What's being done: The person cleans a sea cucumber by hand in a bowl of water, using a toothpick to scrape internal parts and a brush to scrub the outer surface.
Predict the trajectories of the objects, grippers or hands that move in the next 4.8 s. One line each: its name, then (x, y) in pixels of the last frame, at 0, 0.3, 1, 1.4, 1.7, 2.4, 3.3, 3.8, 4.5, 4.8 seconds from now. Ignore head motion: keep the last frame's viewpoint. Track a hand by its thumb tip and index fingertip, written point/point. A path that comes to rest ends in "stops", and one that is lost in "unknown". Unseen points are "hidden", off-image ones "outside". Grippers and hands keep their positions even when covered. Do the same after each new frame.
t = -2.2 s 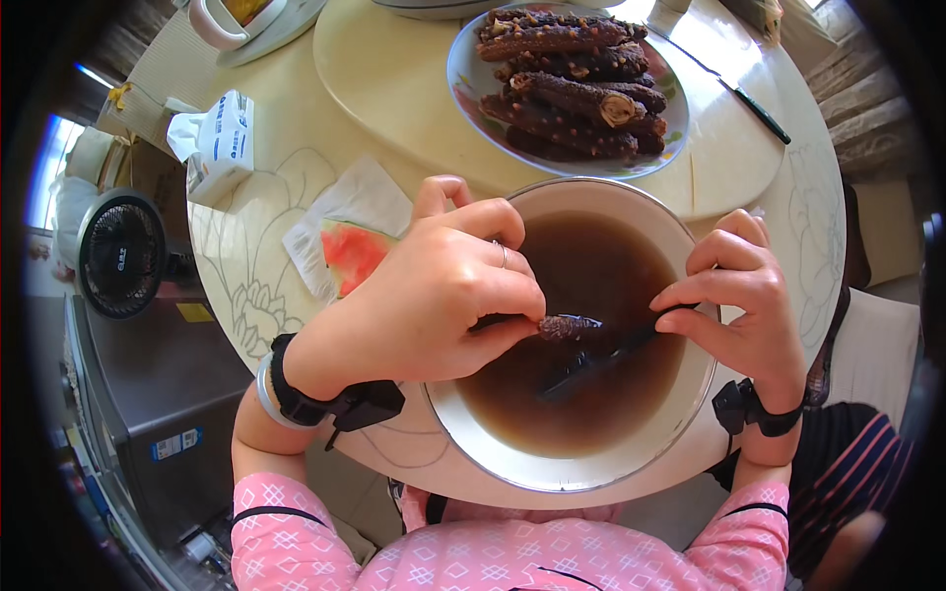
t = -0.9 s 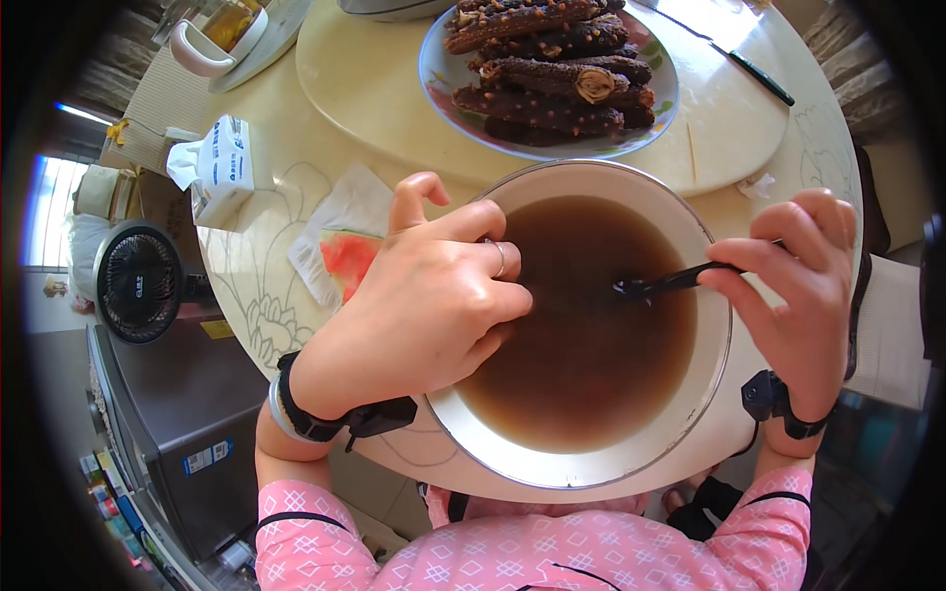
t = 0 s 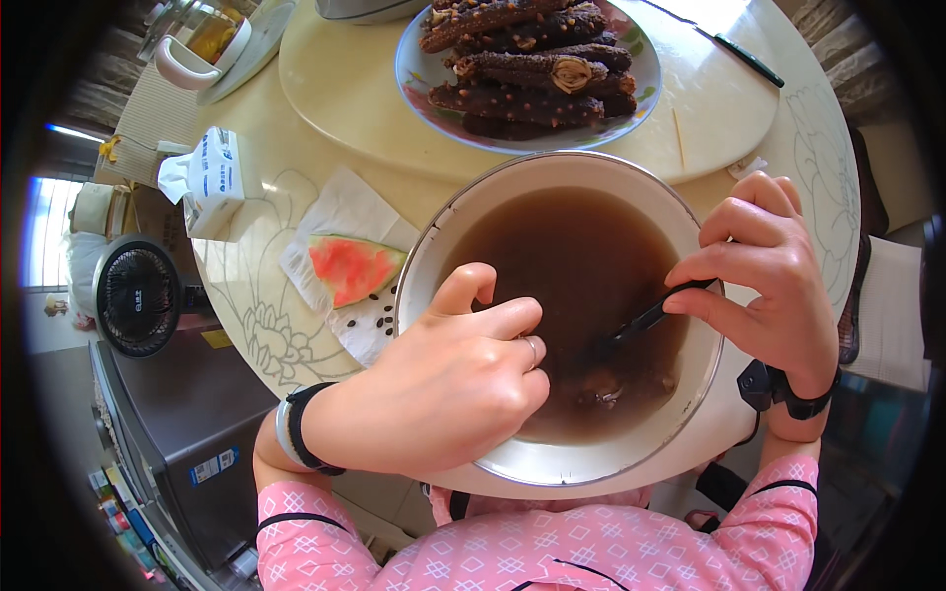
dark brown sea cucumber: (588, 393) (591, 381) (540, 318) (533, 316) (528, 309) (542, 335) (543, 339) (544, 337) (538, 334) (542, 341)
black long-handled brush: (659, 310) (656, 301) (661, 277) (656, 273) (646, 272) (623, 286) (613, 293) (621, 285) (618, 295) (628, 279)
left hand: (509, 414)/(506, 394) (511, 400)/(519, 384) (482, 319)/(513, 297) (476, 310)/(502, 288) (475, 308)/(500, 286) (487, 328)/(505, 307) (477, 326)/(499, 313) stops
right hand: (679, 316)/(690, 281) (682, 301)/(693, 266) (697, 272)/(719, 237) (691, 274)/(713, 239) (682, 271)/(707, 237) (653, 285)/(675, 249) (643, 294)/(658, 262) (647, 285)/(662, 253) (647, 289)/(659, 258) (655, 281)/(670, 245)

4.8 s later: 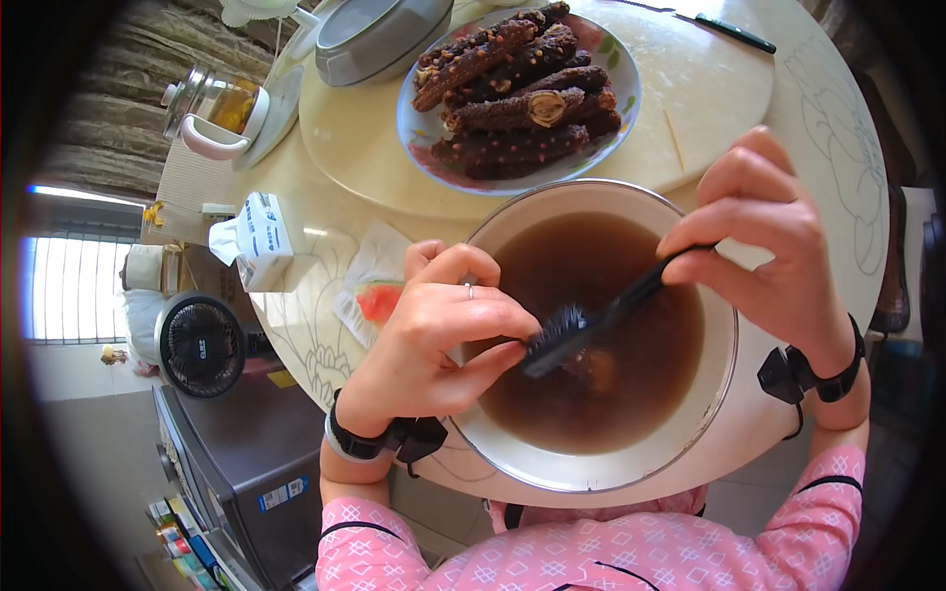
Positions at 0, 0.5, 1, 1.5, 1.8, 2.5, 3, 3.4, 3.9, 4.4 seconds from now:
dark brown sea cucumber: (569, 358) (567, 356) (563, 353) (560, 345) (568, 346) (558, 367) (572, 383) (576, 403) (573, 398) (567, 375)
black long-handled brush: (639, 291) (636, 291) (623, 303) (622, 316) (628, 296) (649, 295) (656, 303) (662, 318) (667, 341) (673, 281)
left hand: (516, 352)/(530, 340) (517, 353)/(529, 338) (515, 352)/(529, 337) (514, 355)/(527, 336) (512, 352)/(527, 333) (513, 363)/(514, 345) (531, 387)/(538, 373) (535, 406)/(554, 396) (544, 413)/(561, 398) (537, 393)/(534, 372)
right hand: (667, 288)/(674, 252) (660, 304)/(666, 268) (657, 303)/(664, 267) (655, 309)/(660, 277) (664, 295)/(671, 255) (679, 286)/(689, 259) (681, 297)/(693, 267) (690, 307)/(697, 277) (692, 330)/(697, 300) (714, 268)/(725, 233)

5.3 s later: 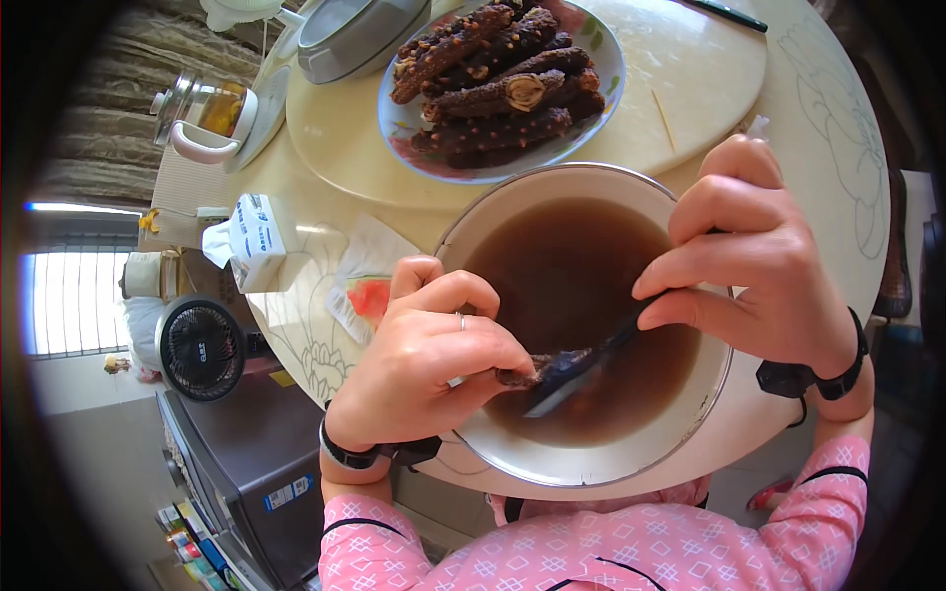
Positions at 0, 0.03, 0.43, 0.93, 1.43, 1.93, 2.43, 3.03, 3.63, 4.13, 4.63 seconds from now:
dark brown sea cucumber: (538, 372) (536, 375) (531, 376) (540, 365) (540, 375) (539, 368) (541, 368) (546, 380) (547, 364) (551, 365) (556, 331)
black long-handled brush: (624, 329) (618, 332) (619, 324) (685, 266) (623, 322) (678, 302) (650, 283) (613, 316) (696, 278) (687, 244) (687, 244)
left hand: (503, 382)/(514, 372) (502, 383)/(513, 372) (497, 378)/(515, 372) (499, 374)/(505, 362) (487, 367)/(501, 373) (491, 363)/(503, 374) (479, 351)/(504, 361) (491, 376)/(489, 377) (494, 363)/(500, 364) (515, 370)/(515, 357) (528, 325)/(520, 301)
right hand: (654, 321)/(654, 284) (652, 322)/(653, 283) (658, 320)/(661, 281) (733, 263)/(746, 219) (674, 306)/(679, 257) (714, 298)/(719, 257) (689, 279)/(698, 242) (656, 301)/(659, 262) (734, 264)/(735, 237) (748, 109)/(708, 105) (703, 173)/(673, 133)

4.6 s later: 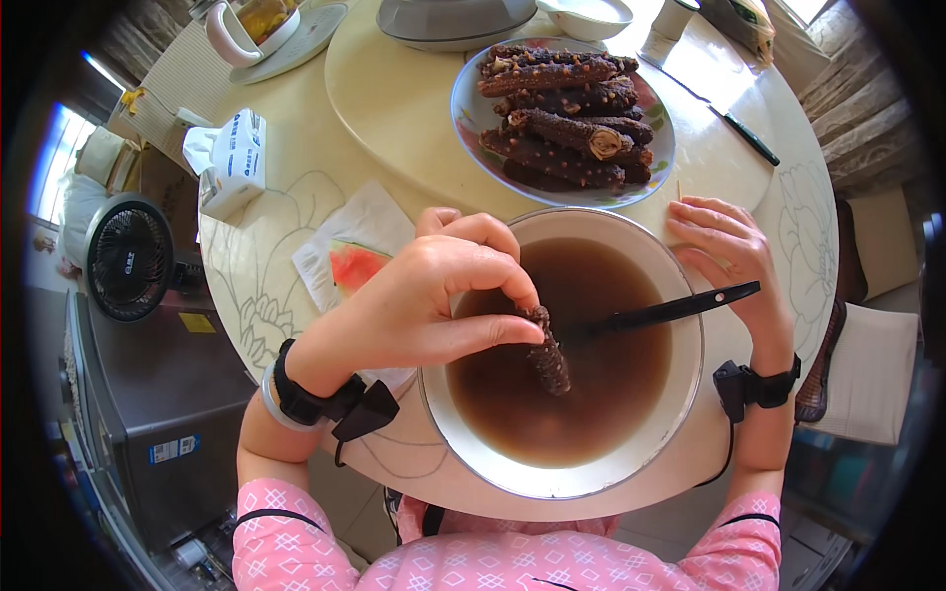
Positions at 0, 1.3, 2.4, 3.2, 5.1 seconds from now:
dark brown sea cucumber: (547, 352) (533, 352) (532, 358) (520, 378) (525, 389)
wooden toothpick: (678, 194) (678, 194) (583, 372) (545, 383) (534, 392)
left hand: (520, 340)/(523, 316) (518, 337)/(519, 316) (505, 339)/(511, 322) (474, 371)/(495, 352) (493, 396)/(513, 367)
right hand: (685, 258)/(675, 219) (733, 208)/(731, 177) (618, 409)/(610, 395) (600, 404)/(588, 387) (597, 402)/(587, 396)

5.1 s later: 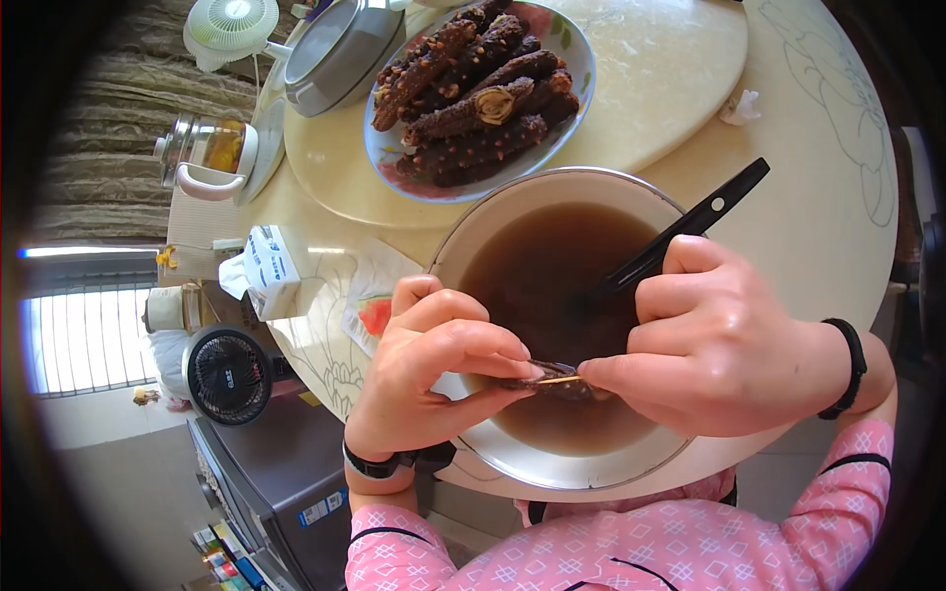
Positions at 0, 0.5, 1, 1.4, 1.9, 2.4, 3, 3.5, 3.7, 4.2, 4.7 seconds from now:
dark brown sea cucumber: (550, 380) (549, 376) (548, 377) (549, 379) (550, 382) (549, 378) (546, 382) (551, 403) (554, 411) (574, 404) (574, 404)
wooden toothpick: (562, 380) (558, 385) (557, 382) (562, 381) (557, 378) (559, 380) (590, 359) (588, 358) (604, 359) (615, 395) (599, 411)
right hand: (634, 371)/(613, 371) (623, 374)/(603, 374) (618, 373)/(602, 374) (616, 374)/(602, 376) (612, 374)/(599, 376) (615, 372)/(601, 374) (646, 345)/(638, 353) (645, 345)/(637, 352) (658, 339)/(648, 348) (664, 367)/(665, 371) (644, 401)/(636, 393)

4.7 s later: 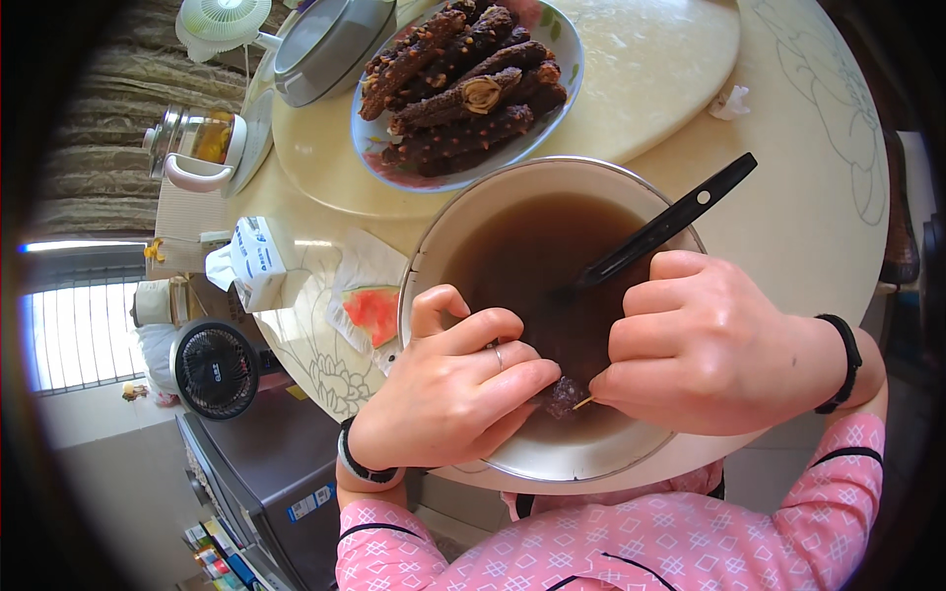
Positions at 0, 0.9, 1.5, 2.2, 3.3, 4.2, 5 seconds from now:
dark brown sea cucumber: (560, 394) (565, 357) (551, 377) (542, 367) (548, 372) (541, 357) (536, 359)
wooden toothpick: (585, 402) (576, 381) (578, 363) (569, 380) (557, 384) (596, 361) (597, 354)
left hand: (534, 395)/(549, 377) (505, 371)/(530, 366) (503, 371)/(517, 398) (500, 371)/(511, 366) (516, 382)/(522, 368) (528, 367)/(515, 355) unknown
right hand: (630, 392)/(623, 383) (618, 385)/(615, 380) (619, 365)/(631, 353) (610, 378)/(610, 371) (604, 381)/(601, 373) (574, 366)/(571, 364) (574, 365)/(573, 360)

